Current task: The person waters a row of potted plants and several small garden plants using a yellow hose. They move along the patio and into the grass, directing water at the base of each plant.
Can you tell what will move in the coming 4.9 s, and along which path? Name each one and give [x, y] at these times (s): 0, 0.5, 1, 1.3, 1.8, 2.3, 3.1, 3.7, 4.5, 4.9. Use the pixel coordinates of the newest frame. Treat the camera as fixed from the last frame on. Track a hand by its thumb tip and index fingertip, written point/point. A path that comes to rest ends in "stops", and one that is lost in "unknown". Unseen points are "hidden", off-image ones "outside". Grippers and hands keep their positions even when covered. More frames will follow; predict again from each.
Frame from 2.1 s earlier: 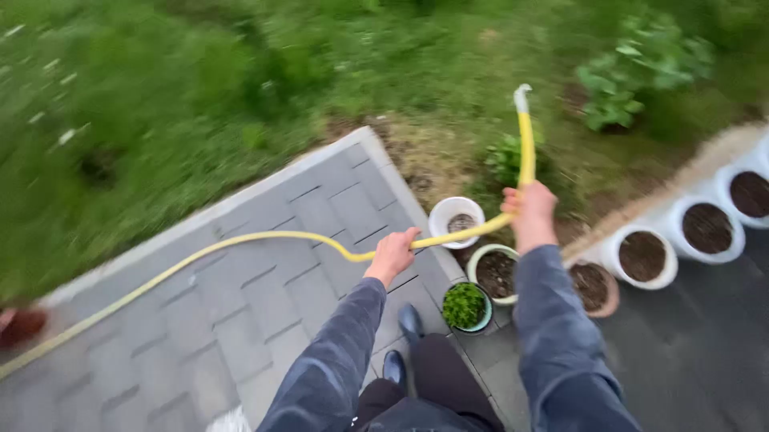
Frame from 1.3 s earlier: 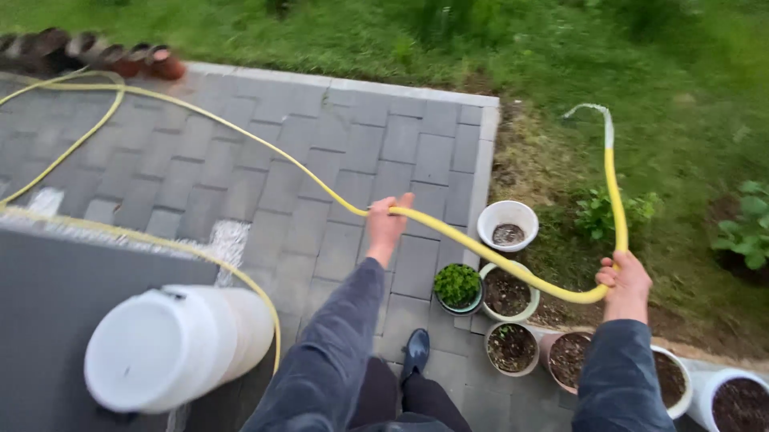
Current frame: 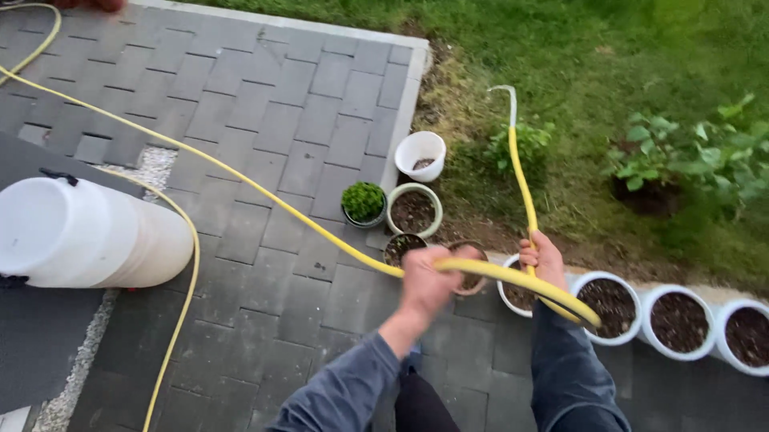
yellow garden hose: [396, 272] [376, 333] [442, 357] [444, 366] [469, 359] [463, 360] [446, 371] [438, 364] [441, 358] [443, 358]
left hand: [464, 266]/[459, 274] [360, 313]/[341, 331] [451, 377]/[439, 370] [524, 354]/[514, 344] [545, 323]/[540, 312] [534, 319]/[531, 308] [519, 306]/[520, 288] [525, 302]/[528, 284] [531, 300]/[535, 283] [533, 298]/[536, 283]
right hand: [530, 231]/[528, 231] [505, 271]/[508, 265] [527, 289]/[533, 283] [539, 281]/[542, 275] [537, 275]/[538, 269] [525, 272]/[527, 267] [512, 268]/[516, 260] [511, 265]/[517, 258] [520, 268]/[517, 263] [525, 268]/[520, 265]

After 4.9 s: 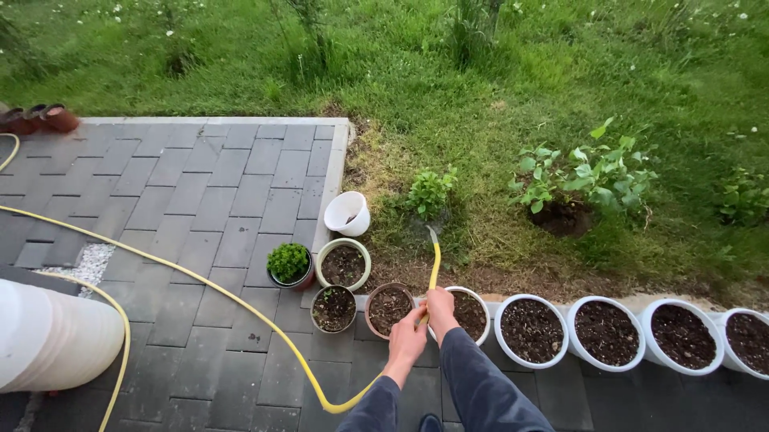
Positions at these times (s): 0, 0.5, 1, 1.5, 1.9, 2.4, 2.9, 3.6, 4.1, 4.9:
yellow garden hose: [351, 403] [354, 401] [359, 398] [364, 393] [365, 395] [364, 400] [362, 404] stops

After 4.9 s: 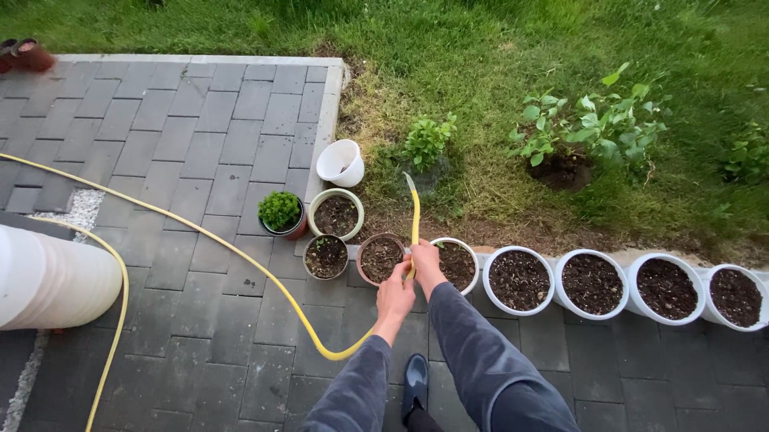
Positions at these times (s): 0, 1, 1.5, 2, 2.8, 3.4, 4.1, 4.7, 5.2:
yellow garden hose: [348, 352] [346, 353] [349, 354] [327, 379] [263, 358] [251, 317] [248, 316] stops
left hand: [411, 279]/[411, 263] [410, 281]/[411, 265] [409, 283]/[409, 267] [378, 302]/[373, 288] [275, 334]/[280, 319] [251, 328]/[257, 318] [247, 326]/[252, 316] stops
right hand: [411, 246]/[417, 240] [411, 247]/[418, 240] [410, 250]/[418, 244] [386, 262]/[394, 256] [305, 281]/[311, 277] [273, 285]/[280, 281] stops

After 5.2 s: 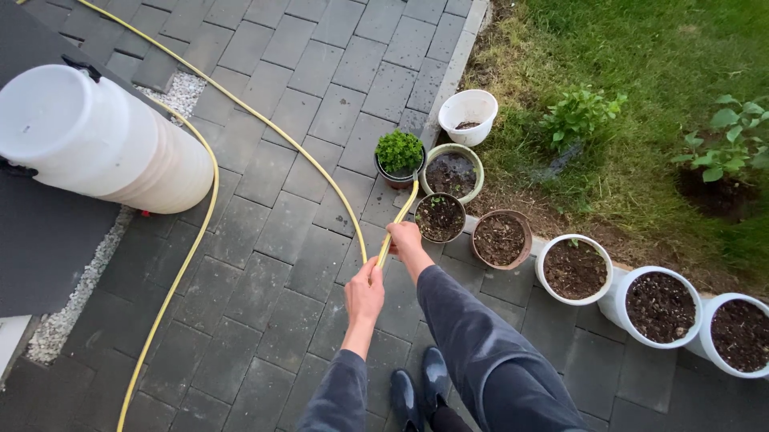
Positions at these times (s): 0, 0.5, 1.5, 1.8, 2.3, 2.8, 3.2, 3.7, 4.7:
yellow garden hose: [364, 254] [365, 256] [366, 294] [372, 317] [446, 326] [466, 342] [530, 366] outside outside
left hand: [377, 268]/[378, 260] [380, 268]/[381, 260] [408, 271]/[409, 261] [458, 295]/[451, 278] [419, 323]/[426, 322] [432, 316]/[412, 325] [528, 368]/[530, 393] outside outside
right hand: [386, 227]/[390, 227] [388, 227]/[392, 228] [410, 232]/[412, 233] [473, 248]/[469, 249] [604, 280]/[596, 279] [689, 294]/[676, 295] [712, 312]/[704, 312] outside outside

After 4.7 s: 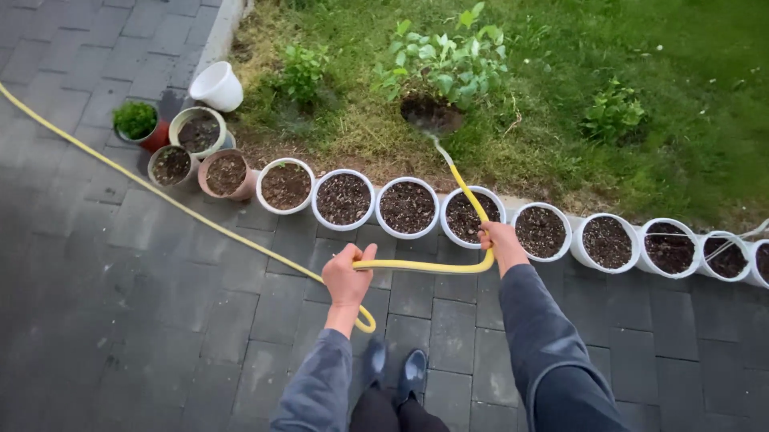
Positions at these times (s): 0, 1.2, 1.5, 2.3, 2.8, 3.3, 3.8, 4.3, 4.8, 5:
yellow garden hose: [390, 264] [354, 249] [366, 266] [360, 271] stops
left hand: [375, 248]/[361, 265] [425, 220]/[408, 218] [425, 216]/[429, 205] [442, 185]/[442, 167] [440, 183]/[434, 164] [440, 179]/[434, 163] [444, 182]/[441, 165] [443, 185]/[442, 170] stops
right hand: [481, 225]/[483, 227] [460, 184]/[460, 187] [452, 177]/[451, 181] [437, 176]/[436, 178] [427, 170]/[427, 169] [428, 170]/[427, 168] [435, 168]/[435, 168] [438, 171]/[438, 170] [443, 172]/[442, 171] [445, 172]/[444, 171]

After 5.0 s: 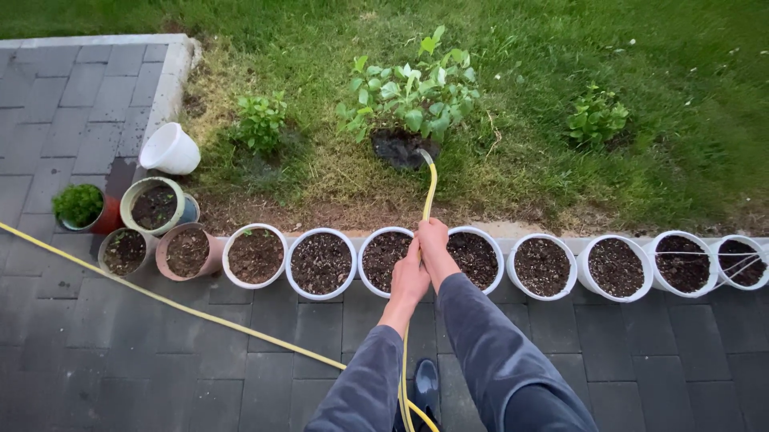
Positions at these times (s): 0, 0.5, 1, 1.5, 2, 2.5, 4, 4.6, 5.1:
left hand: [424, 259]/[421, 237] [425, 261]/[422, 238] [416, 259]/[411, 236] [419, 265]/[415, 240] [425, 270]/[425, 240] [430, 267]/[428, 240] [427, 261]/[424, 237] [412, 255]/[408, 230] [408, 251]/[401, 227]
right hand: [422, 223]/[421, 221] [419, 225]/[421, 221] [407, 222]/[410, 217] [415, 224]/[416, 220] [428, 225]/[428, 222] [429, 225]/[430, 222] [423, 223]/[423, 220] [406, 217]/[406, 213] [400, 213]/[398, 211]

